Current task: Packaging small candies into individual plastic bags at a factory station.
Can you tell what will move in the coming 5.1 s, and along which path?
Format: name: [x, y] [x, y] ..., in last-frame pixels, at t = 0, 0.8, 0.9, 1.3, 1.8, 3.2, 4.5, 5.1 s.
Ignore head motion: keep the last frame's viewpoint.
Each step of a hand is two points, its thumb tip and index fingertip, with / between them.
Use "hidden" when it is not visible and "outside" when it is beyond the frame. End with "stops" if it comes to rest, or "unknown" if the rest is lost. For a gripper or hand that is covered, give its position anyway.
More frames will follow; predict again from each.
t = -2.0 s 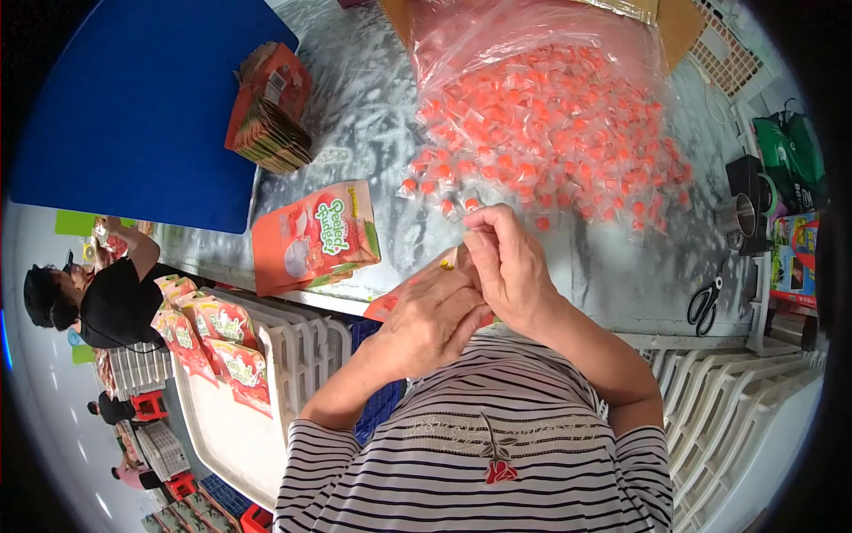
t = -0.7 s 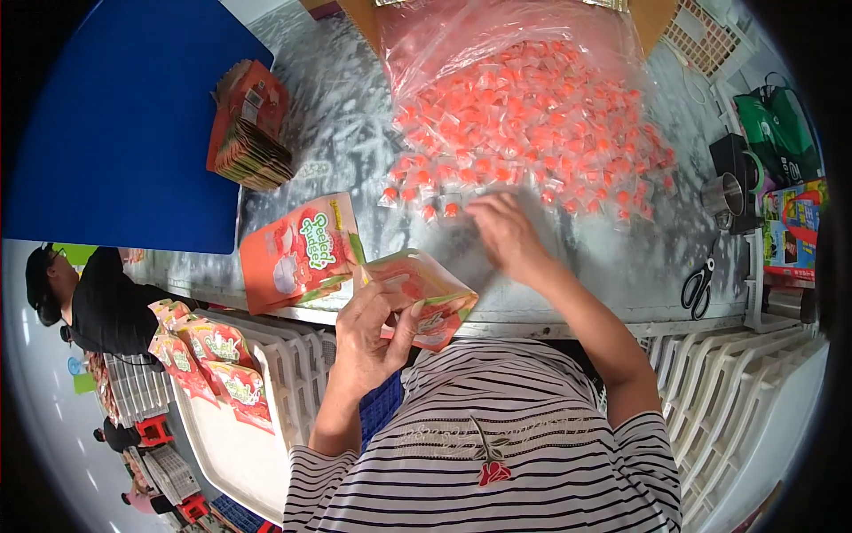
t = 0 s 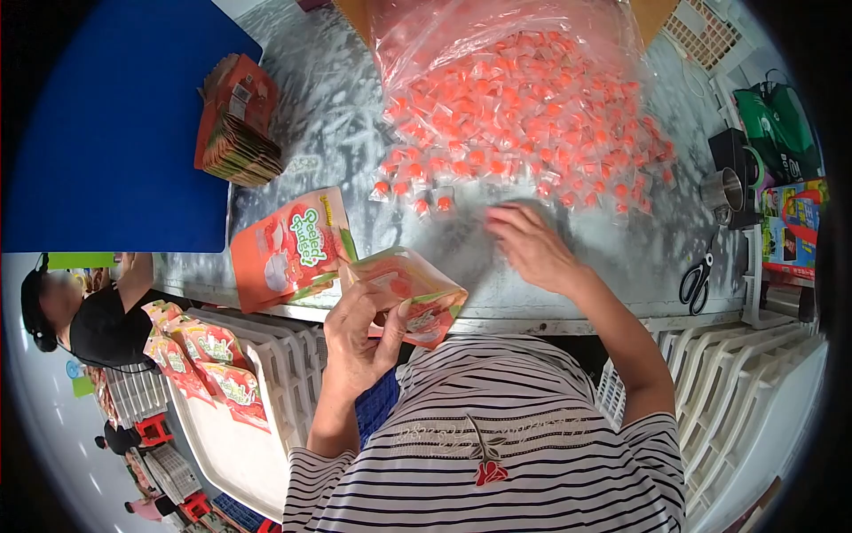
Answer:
red Peeled Fudge pouch: [413, 296] [433, 291] [442, 287] [433, 282] [432, 273] [464, 271] [470, 307] [478, 292]
handful of wrapped red candies: [503, 224] [533, 244] [554, 234] [488, 244] [465, 225] hidden hidden hidden
left hand: [405, 304]/[398, 302] [431, 302]/[425, 297] [438, 297]/[432, 294] [469, 304]/[466, 294] [479, 302]/[485, 288] [476, 331]/[479, 324] [437, 282]/[457, 273] [401, 244]/[415, 259]
right hand: [504, 248]/[492, 219] [525, 250]/[524, 239] [537, 231]/[539, 227] [475, 261]/[482, 247] [455, 210]/[470, 196] [493, 355]/[505, 322] [484, 308]/[493, 296] [496, 255]/[483, 240]

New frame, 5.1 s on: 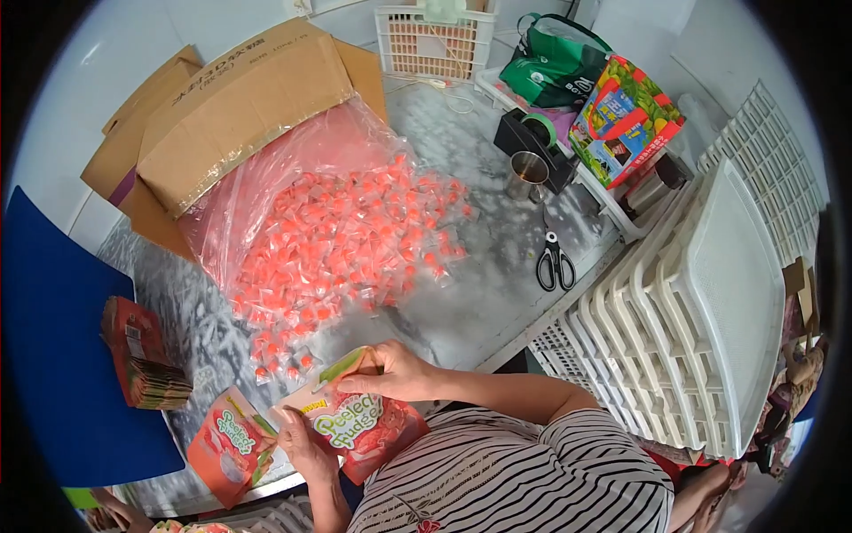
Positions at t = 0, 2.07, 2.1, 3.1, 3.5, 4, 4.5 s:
red Peeled Fudge pouch: [354, 417] [347, 378] [331, 377] outside outside outside outside
left hand: [283, 414]/[301, 418] [326, 382]/[282, 371] [336, 387]/[277, 379] outside outside [272, 425]/[233, 425] [246, 439]/[236, 434]
right hand: [342, 388]/[332, 381] [371, 330]/[382, 340] [364, 327]/[375, 339] [324, 404]/[323, 405] [328, 412]/[326, 410] [351, 420]/[331, 409] [294, 413]/[294, 409]

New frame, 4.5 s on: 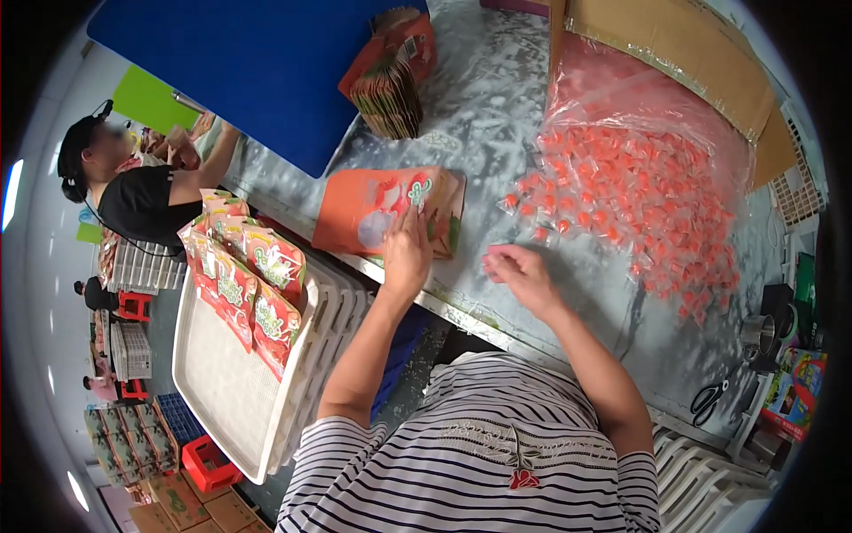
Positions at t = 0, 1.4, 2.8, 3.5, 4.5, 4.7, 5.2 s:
red Peeled Fudge pouch: [391, 211] [512, 338] [535, 345] [533, 341] [526, 344] [531, 345] [544, 344]
handful of wrapped red candies: hidden hidden hidden [669, 305] [662, 342] [662, 344] [641, 333]
left hand: [423, 223]/[417, 209] [497, 321]/[536, 317] [527, 351]/[552, 356] [533, 335]/[538, 324] [528, 328]/[539, 318] [532, 329]/[545, 321] [543, 332]/[552, 323]
right hand: [492, 255]/[487, 250] [514, 335]/[509, 336] [560, 344]/[558, 336] [657, 307]/[671, 300] [682, 352]/[696, 338] [639, 352]/[671, 325] [617, 340]/[639, 321]

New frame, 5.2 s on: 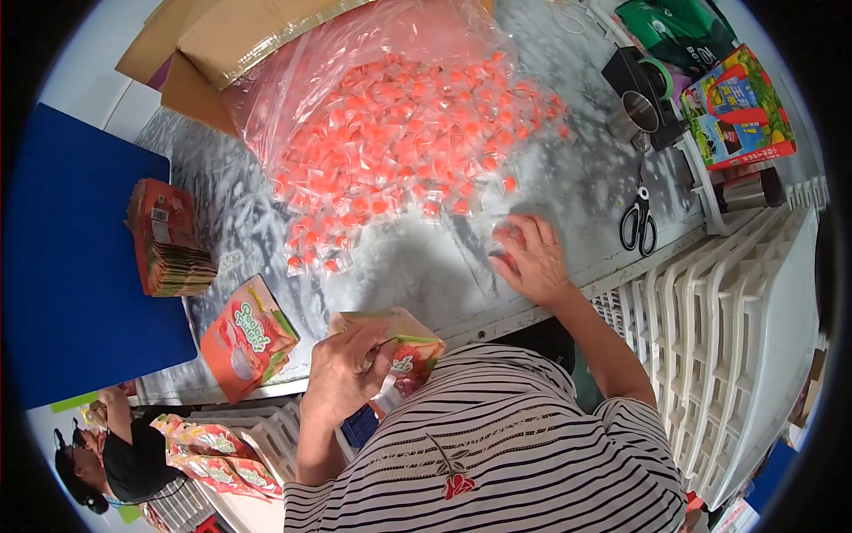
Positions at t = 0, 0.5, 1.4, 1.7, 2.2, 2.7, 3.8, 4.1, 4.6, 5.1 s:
red Peeled Fudge pouch: [397, 354] [409, 344] [401, 333] [406, 333] [406, 340] [388, 342] [388, 342] [382, 345] [384, 343] [389, 343]
handful of wrapped red candies: [509, 240] [528, 230] [432, 241] [426, 278] hidden hidden hidden hidden hidden hidden
handful of wrapped red candies: hidden hidden hidden hidden hidden [452, 205] [469, 234] [472, 233] [475, 232] [488, 239]
left hand: [387, 347]/[386, 335] [403, 330]/[403, 318] [447, 330]/[445, 319] [422, 322]/[428, 303] [406, 333]/[407, 322] [378, 346]/[376, 334] [380, 344]/[377, 336] [370, 342]/[365, 342] [373, 346]/[369, 341] [380, 347]/[375, 336]
right hand: [492, 266]/[495, 234] [514, 230]/[515, 216] [403, 253]/[427, 249] [420, 279]/[412, 270] [432, 281]/[421, 269] [446, 239]/[440, 206] [505, 203]/[495, 192] [492, 228]/[484, 206] [471, 252]/[459, 220] [476, 265]/[473, 229]

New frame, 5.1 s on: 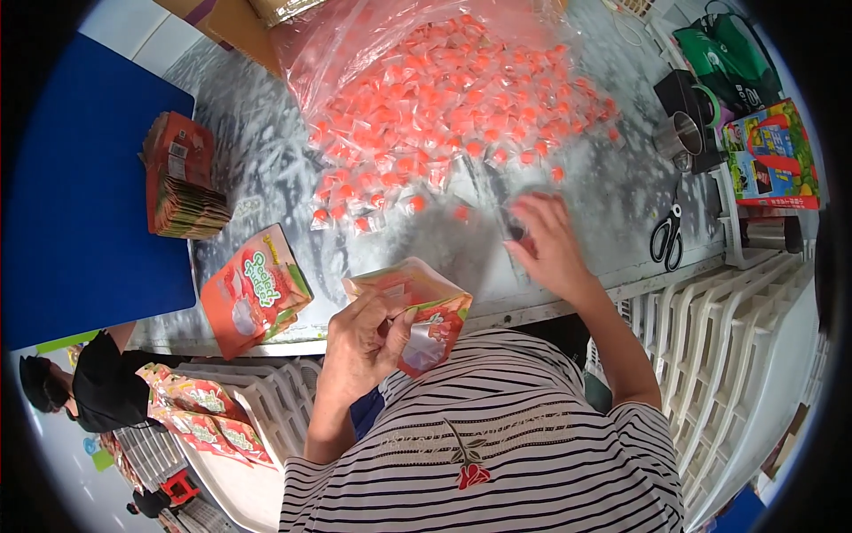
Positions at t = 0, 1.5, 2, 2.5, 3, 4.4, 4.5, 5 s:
handful of wrapped red candies: [526, 224] [429, 264] hidden hidden hidden hidden hidden hidden
handful of wrapped red candies: hidden hidden hidden hidden hidden [514, 224] [514, 226] [486, 251]
left hand: [409, 316]/[406, 304] [438, 306]/[434, 298] [450, 335]/[447, 320] [436, 329]/[435, 316] [441, 338]/[440, 329] [421, 328]/[417, 320] stops
right hand: [510, 247]/[514, 210] [456, 291]/[443, 269] [472, 247]/[462, 237] [484, 230]/[476, 216] [444, 314]/[435, 311] [544, 201]/[545, 177] [542, 202]/[550, 175] [479, 261]/[476, 235]

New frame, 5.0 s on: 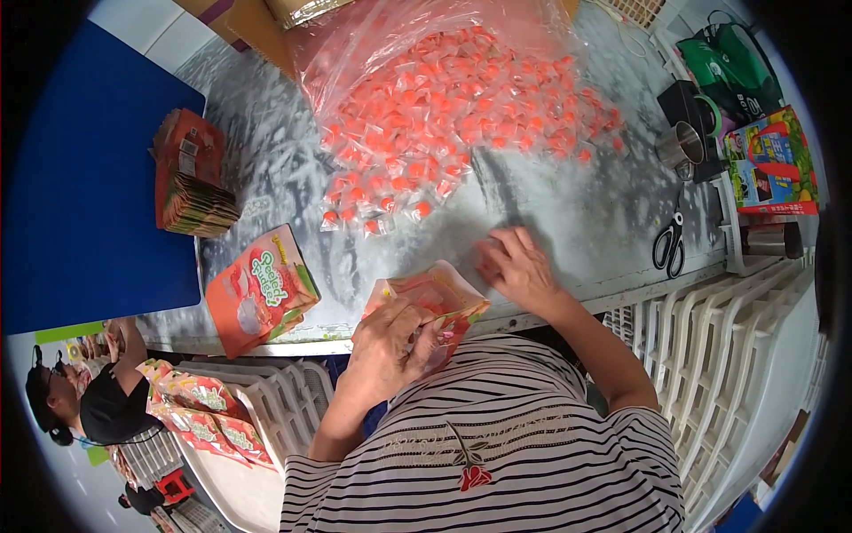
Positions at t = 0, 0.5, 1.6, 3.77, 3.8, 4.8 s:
red Peeled Fudge pouch: [433, 310] [419, 313] [444, 271] [455, 277] stops
handful of wrapped red candies: [493, 257] [457, 243] hidden hidden hidden hidden
left hand: [435, 328]/[431, 319] [440, 323]/[438, 313] [467, 319]/[460, 287] [387, 242]/[422, 231] [391, 242]/[425, 232] [430, 258]/[434, 242]
right hand: [486, 267]/[484, 241] [449, 241]/[439, 218] [502, 299]/[491, 288] [477, 237]/[476, 231] [479, 237]/[478, 232] [470, 251]/[458, 244]

